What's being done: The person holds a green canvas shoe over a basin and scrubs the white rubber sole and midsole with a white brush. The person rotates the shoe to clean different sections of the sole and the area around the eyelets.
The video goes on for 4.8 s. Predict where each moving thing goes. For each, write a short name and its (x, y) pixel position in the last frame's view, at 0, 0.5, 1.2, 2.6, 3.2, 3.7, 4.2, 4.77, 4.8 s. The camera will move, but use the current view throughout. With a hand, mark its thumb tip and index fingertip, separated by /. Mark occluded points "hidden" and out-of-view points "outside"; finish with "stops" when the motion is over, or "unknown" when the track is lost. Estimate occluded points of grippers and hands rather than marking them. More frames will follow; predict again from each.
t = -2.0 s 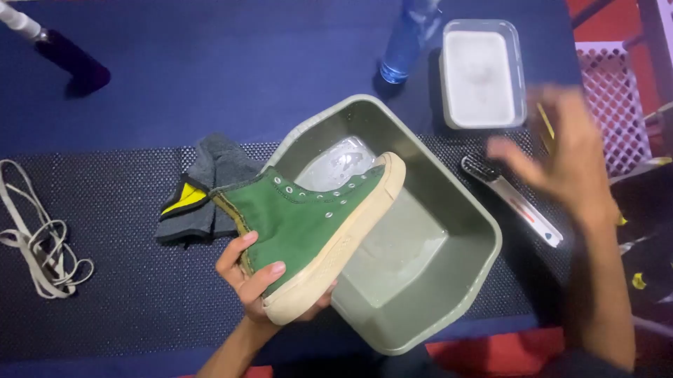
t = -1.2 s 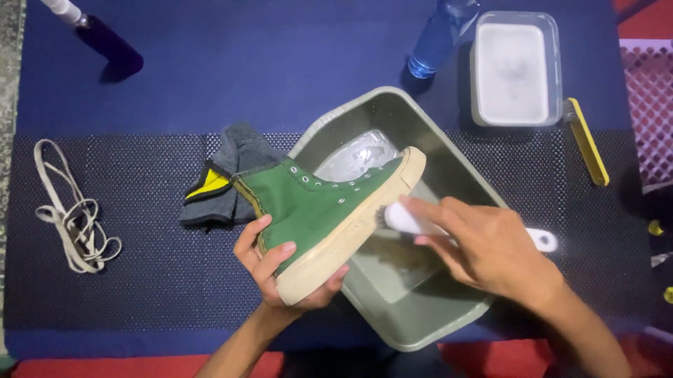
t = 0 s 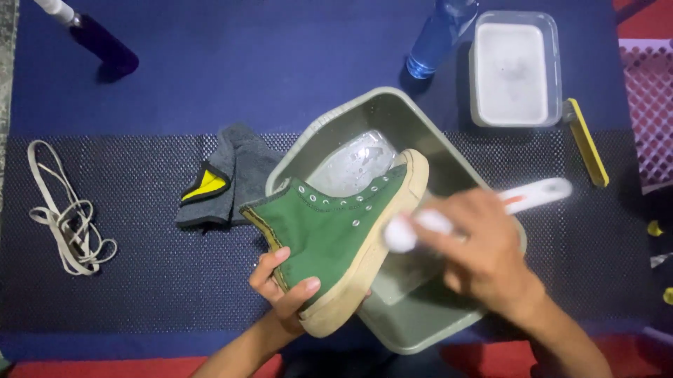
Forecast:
white scrub brush with orange stripe: (475, 211) (475, 211) (498, 188) (469, 221) (501, 188) (513, 182) (498, 201) (444, 248) (444, 239)
left hand: (364, 286)/(313, 281) (366, 286)/(319, 286) (331, 297)/(323, 294) (327, 305)/(324, 293) (331, 304)/(328, 295) (328, 308)/(328, 298) (335, 307)/(333, 299) (340, 295)/(335, 293) (340, 294)/(335, 293)
right hand: (445, 284)/(411, 222) (445, 286)/(405, 222) (457, 210)/(430, 180) (449, 255)/(410, 236) (471, 210)/(436, 175) (478, 205)/(444, 164) (469, 226)/(434, 186) (437, 277)/(402, 245) (434, 293)/(398, 249)

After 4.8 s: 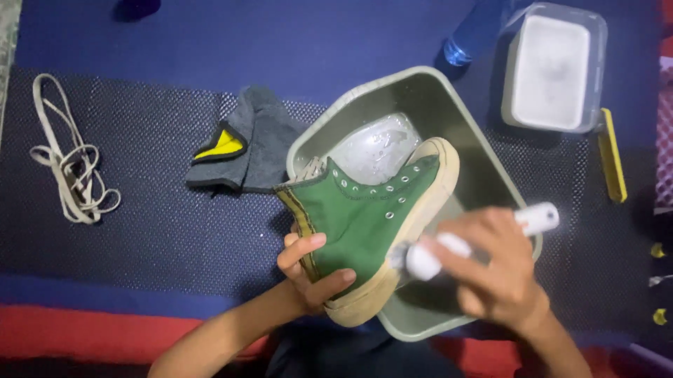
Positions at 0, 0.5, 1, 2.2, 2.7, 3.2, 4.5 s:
white scrub brush with orange stripe: (480, 238) (486, 219) (492, 220) (498, 227) (505, 207) (520, 198) (548, 173)
left hand: (354, 280)/(351, 279) (356, 274)/(349, 282) (354, 285)/(349, 283) (351, 283)/(348, 281) (345, 286)/(345, 283) (352, 288)/(351, 285) (379, 289)/(361, 279)
right hand: (462, 290)/(426, 243) (474, 293)/(427, 245) (464, 258)/(430, 245) (460, 250)/(423, 254) (475, 277)/(437, 220) (465, 243)/(444, 204) (505, 197)/(474, 145)

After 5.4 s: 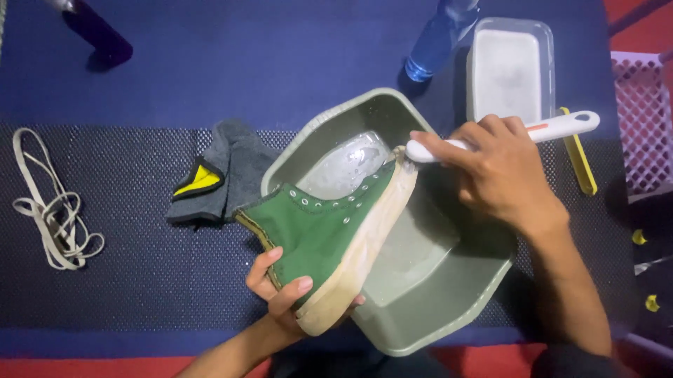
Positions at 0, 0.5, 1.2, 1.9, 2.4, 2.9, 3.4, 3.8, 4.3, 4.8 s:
green canvas high-top shoe: (330, 235) (332, 236) (338, 241) (343, 246) (350, 247) (346, 246) (333, 239) (336, 237) stops
white scrub brush with orange stripe: (501, 136) (509, 131) (513, 137) (519, 148) (535, 162) (528, 188) (479, 239) (460, 210) (431, 214) (442, 234)
left hand: (358, 292)/(336, 296) (361, 291)/(341, 299) (366, 303)/(323, 291) (332, 298)/(334, 308) (329, 295)/(340, 312) (330, 296)/(333, 307) (373, 307)/(332, 303) (327, 302)/(325, 288) (344, 295)/(337, 289) (341, 298)/(335, 292)
right hand: (465, 165)/(417, 134) (463, 169)/(418, 130) (467, 177)/(419, 142) (473, 185)/(427, 155) (468, 195)/(428, 146) (456, 207)/(423, 164) (442, 256)/(386, 216) (438, 239)/(385, 213) (421, 298)/(373, 249) (353, 287)/(374, 286)

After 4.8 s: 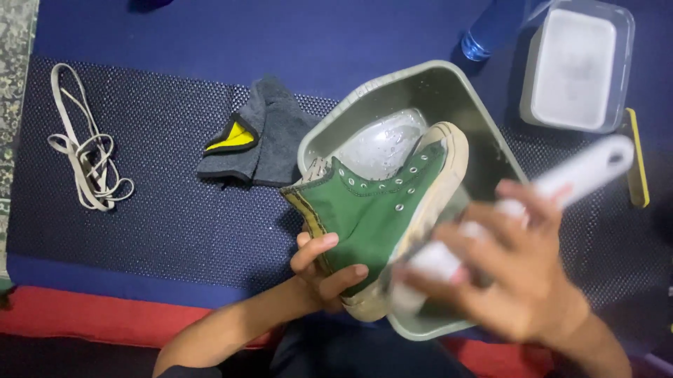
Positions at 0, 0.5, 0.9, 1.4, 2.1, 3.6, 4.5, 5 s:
white scrub brush with orange stripe: (505, 224) (521, 262) (514, 306) (515, 308) (505, 276) (511, 230) stops
left hand: (373, 275)/(366, 268) (369, 276)/(368, 270) (373, 291)/(371, 278) (376, 279)/(371, 266) (362, 289)/(366, 271) (379, 277)/(374, 267) (367, 280)/(369, 271) (358, 285)/(363, 271)
right hand: (392, 266)/(419, 269) (391, 273)/(389, 280) (424, 326)/(352, 330) (388, 325)/(373, 343) (453, 278)/(432, 275) (464, 253)/(426, 243) (478, 250)/(450, 205) (485, 256)/(446, 215)

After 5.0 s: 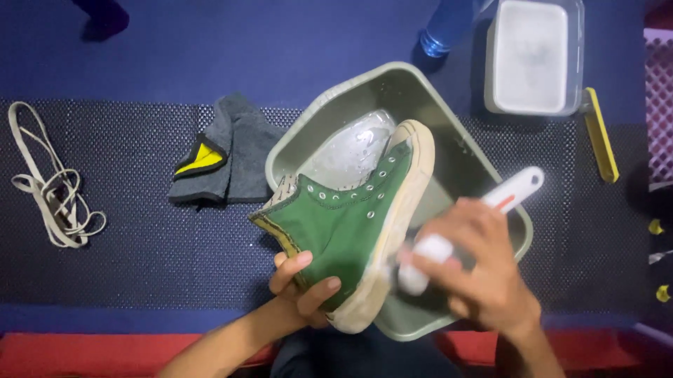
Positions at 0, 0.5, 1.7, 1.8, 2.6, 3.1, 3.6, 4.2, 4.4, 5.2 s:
white scrub brush with orange stripe: (471, 228) (476, 213) (462, 219) (452, 219) (480, 253) (483, 250) (478, 237) (480, 237) (478, 234) (479, 210)
left hand: (336, 299)/(339, 284) (350, 283)/(351, 287) (350, 290)/(348, 288) (356, 281)/(352, 287) (351, 296)/(348, 280) (364, 294)/(348, 282) (355, 295)/(341, 285) (344, 296)/(340, 281) (354, 290)/(350, 285) (352, 300)/(349, 289)
right hand: (453, 256)/(412, 219) (450, 283)/(412, 229) (439, 273)/(394, 236) (440, 296)/(390, 247) (369, 291)/(374, 304) (358, 286)/(365, 298) (373, 296)/(421, 308) (406, 296)/(425, 286) (428, 273)/(399, 275) (443, 280)/(418, 221)

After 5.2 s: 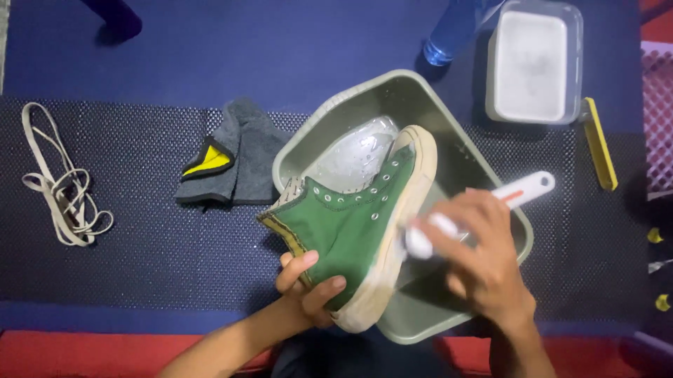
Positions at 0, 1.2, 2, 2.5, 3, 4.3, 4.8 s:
green canvas high-top shoe: (355, 226) (353, 226) (353, 225) (354, 228) (353, 230) (350, 228) (348, 248)
white scrub brush with orange stripe: (478, 212) (471, 202) (469, 226) (474, 228) (491, 203) (508, 190) (580, 146)
left hand: (353, 298)/(351, 287) (336, 295)/(346, 282) (348, 289)/(348, 280) (356, 285)/(350, 285) (339, 286)/(353, 283) (341, 281)/(341, 277) (317, 301)/(315, 311)
right hand: (443, 278)/(419, 222) (435, 231)/(405, 209) (436, 288)/(399, 241) (439, 283)/(401, 239) (450, 219)/(415, 192) (466, 209)/(430, 176) (570, 159)/(557, 111)

